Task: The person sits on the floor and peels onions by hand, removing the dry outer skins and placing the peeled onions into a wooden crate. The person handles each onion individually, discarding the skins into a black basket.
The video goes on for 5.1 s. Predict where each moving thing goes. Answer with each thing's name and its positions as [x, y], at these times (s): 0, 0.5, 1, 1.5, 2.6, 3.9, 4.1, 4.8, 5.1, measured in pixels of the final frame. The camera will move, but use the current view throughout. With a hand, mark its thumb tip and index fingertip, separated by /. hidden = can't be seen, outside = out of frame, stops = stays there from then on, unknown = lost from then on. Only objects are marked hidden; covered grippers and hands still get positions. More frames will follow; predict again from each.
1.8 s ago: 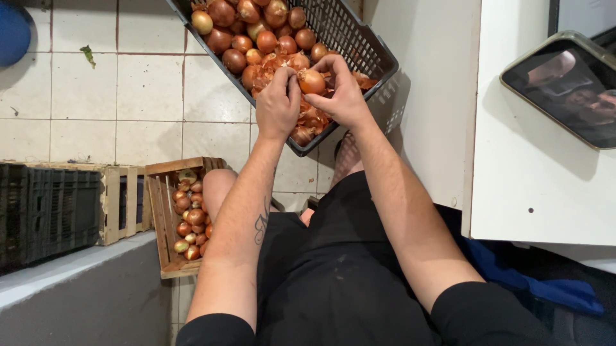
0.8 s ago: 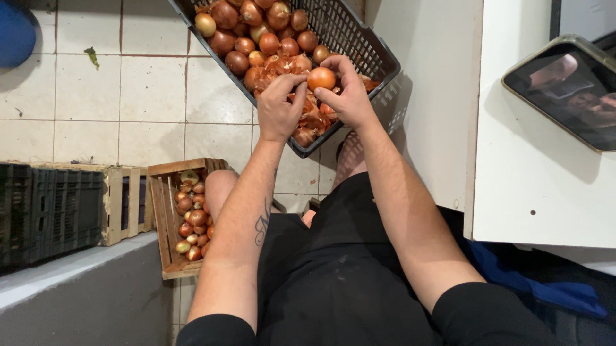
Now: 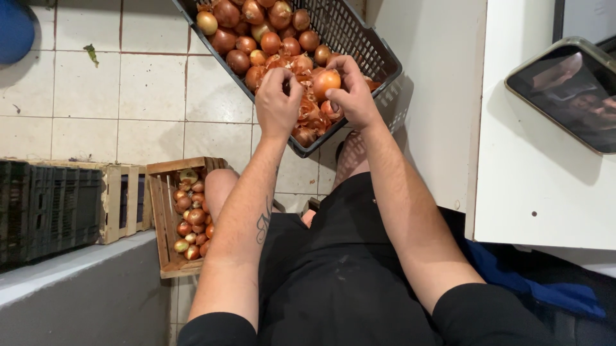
orange-brown onion: [327, 83] [323, 76] [321, 78] [320, 77] [338, 77] [314, 86] [313, 89] [306, 91] [299, 91]
left hand: [291, 80]/[293, 84] [312, 85]/[310, 79] [306, 85]/[306, 85] [308, 87]/[304, 85] [293, 81]/[293, 80] [328, 95]/[318, 64] [325, 97]/[313, 72] [317, 87]/[318, 84] [306, 80]/[308, 80]
right hand: [329, 92]/[329, 71] [324, 70]/[315, 59] [324, 70]/[314, 64] [320, 74]/[315, 62] [345, 66]/[331, 58] [326, 69]/[322, 76] [324, 75]/[318, 68] [326, 76]/[327, 54] [324, 89]/[317, 55]

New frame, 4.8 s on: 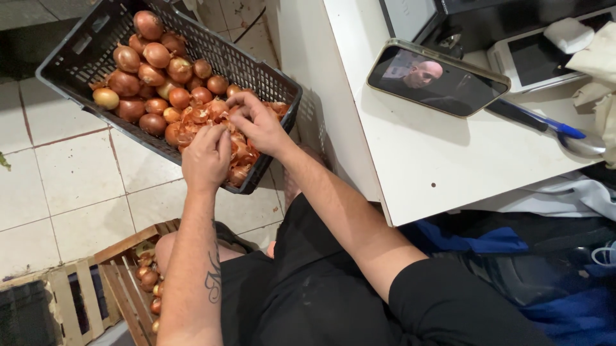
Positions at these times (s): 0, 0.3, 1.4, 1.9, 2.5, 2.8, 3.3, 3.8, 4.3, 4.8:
left hand: [227, 131]/[228, 127] [214, 128]/[217, 127] [206, 125]/[210, 123] [202, 129]/[202, 121] [203, 138]/[216, 132] stops
right hand: [231, 118]/[226, 99] [235, 131]/[215, 103] [223, 148]/[214, 117] [229, 152]/[226, 123] [229, 155]/[226, 131] [227, 156]/[230, 133] [225, 156]/[230, 133] stops

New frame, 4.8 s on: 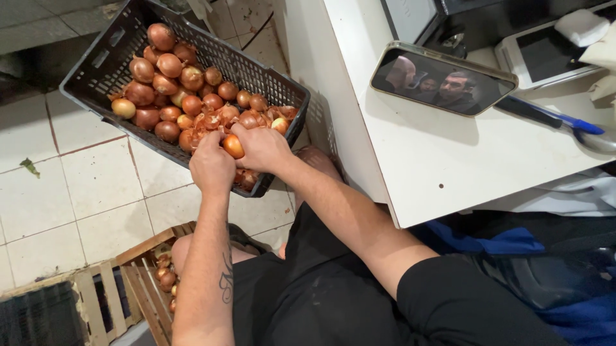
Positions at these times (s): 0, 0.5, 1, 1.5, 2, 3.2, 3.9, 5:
orange-brown onion: [232, 146] [233, 146] [237, 139] [236, 143] [233, 145] [235, 133] [233, 141] [233, 142]
left hand: [215, 144]/[226, 140] [213, 146]/[226, 138] [221, 150]/[225, 125] [228, 160]/[227, 129] [223, 155]/[227, 147] [240, 145]/[228, 133] [241, 147]/[230, 144] [235, 147]/[231, 151]
right hand: [233, 164]/[239, 139] [236, 166]/[237, 139] [240, 155]/[231, 121] [250, 152]/[251, 146] [240, 161]/[213, 131] [230, 129]/[230, 120] [227, 135]/[228, 128] [233, 138]/[231, 132]

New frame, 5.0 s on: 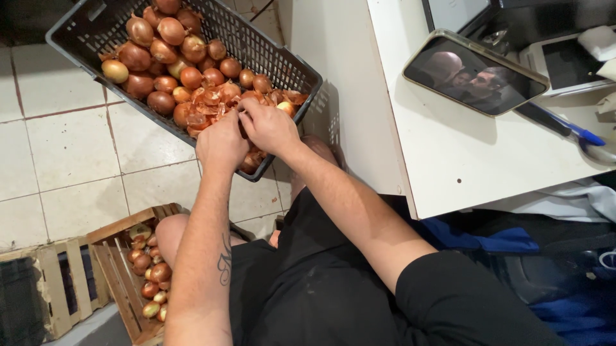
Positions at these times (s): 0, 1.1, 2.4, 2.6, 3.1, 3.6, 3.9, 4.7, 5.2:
orange-brown onion: [241, 120] [238, 125] [162, 221] [144, 289] hidden hidden hidden hidden hidden
copper-brown onion: [214, 77] [214, 77] [214, 77] [214, 77] [214, 77] hidden hidden [241, 114] [235, 116]
reddish-orange onion: [192, 78] [192, 78] [192, 78] [192, 78] [192, 78] hidden hidden [227, 106] [204, 113]
left hand: [243, 126]/[236, 129] [236, 127]/[233, 120] [180, 206]/[179, 209] [124, 285]/[134, 287] [105, 190]/[82, 177] [214, 70]/[209, 67] [231, 76]/[196, 75] [243, 109]/[236, 94] [215, 114]/[215, 101]
right hand: [240, 116]/[239, 110] [237, 117]/[242, 113] [240, 123]/[240, 118] [240, 122]/[240, 117] [248, 127]/[246, 126] [245, 130]/[250, 127] [243, 132]/[246, 130] [232, 117]/[244, 78] [242, 125]/[245, 124]

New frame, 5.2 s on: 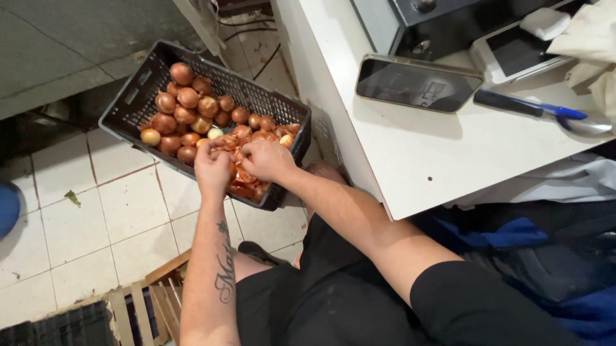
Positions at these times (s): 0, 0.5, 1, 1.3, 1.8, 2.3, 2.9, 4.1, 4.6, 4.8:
left hand: [224, 156]/[223, 145] [262, 167]/[242, 144] [251, 155]/[231, 144] [254, 164]/[235, 145] [250, 161]/[231, 140] [253, 162]/[232, 141] [259, 162]/[242, 144] [264, 170]/[245, 155] [257, 163]/[237, 145] [260, 166]/[243, 149]
right hand: [244, 161]/[248, 160] [248, 135]/[245, 134] [242, 143]/[238, 138] [244, 143]/[243, 139] [245, 151]/[243, 146] [242, 144]/[251, 151] [236, 144]/[235, 126] [239, 145]/[245, 148] [234, 146]/[248, 151] [234, 144]/[243, 136]

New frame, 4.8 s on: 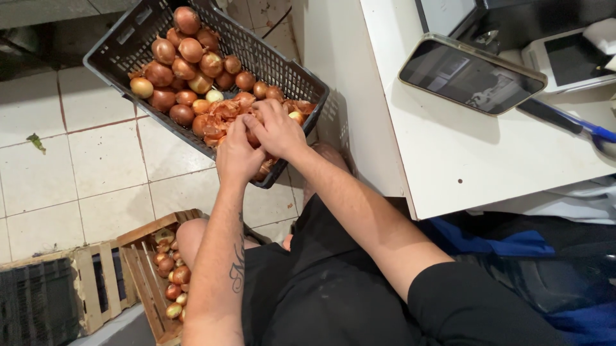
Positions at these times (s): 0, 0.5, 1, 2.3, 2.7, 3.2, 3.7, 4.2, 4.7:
copper-brown onion: [253, 134] [252, 129] [233, 128] hidden hidden hidden hidden hidden hidden
reddish-brown onion: [184, 68] [184, 68] [184, 68] hidden hidden hidden hidden hidden [207, 79]
left hand: [267, 143]/[250, 121] [264, 142]/[247, 123] [225, 120]/[230, 109] [214, 256]/[222, 246] unknown
right hand: [244, 115]/[252, 107] [240, 125]/[261, 133] [257, 106]/[247, 114] [246, 129]/[257, 131] [242, 129]/[259, 131] [232, 132]/[251, 133] [235, 127]/[257, 128] [240, 134]/[247, 130] [243, 132]/[246, 123]

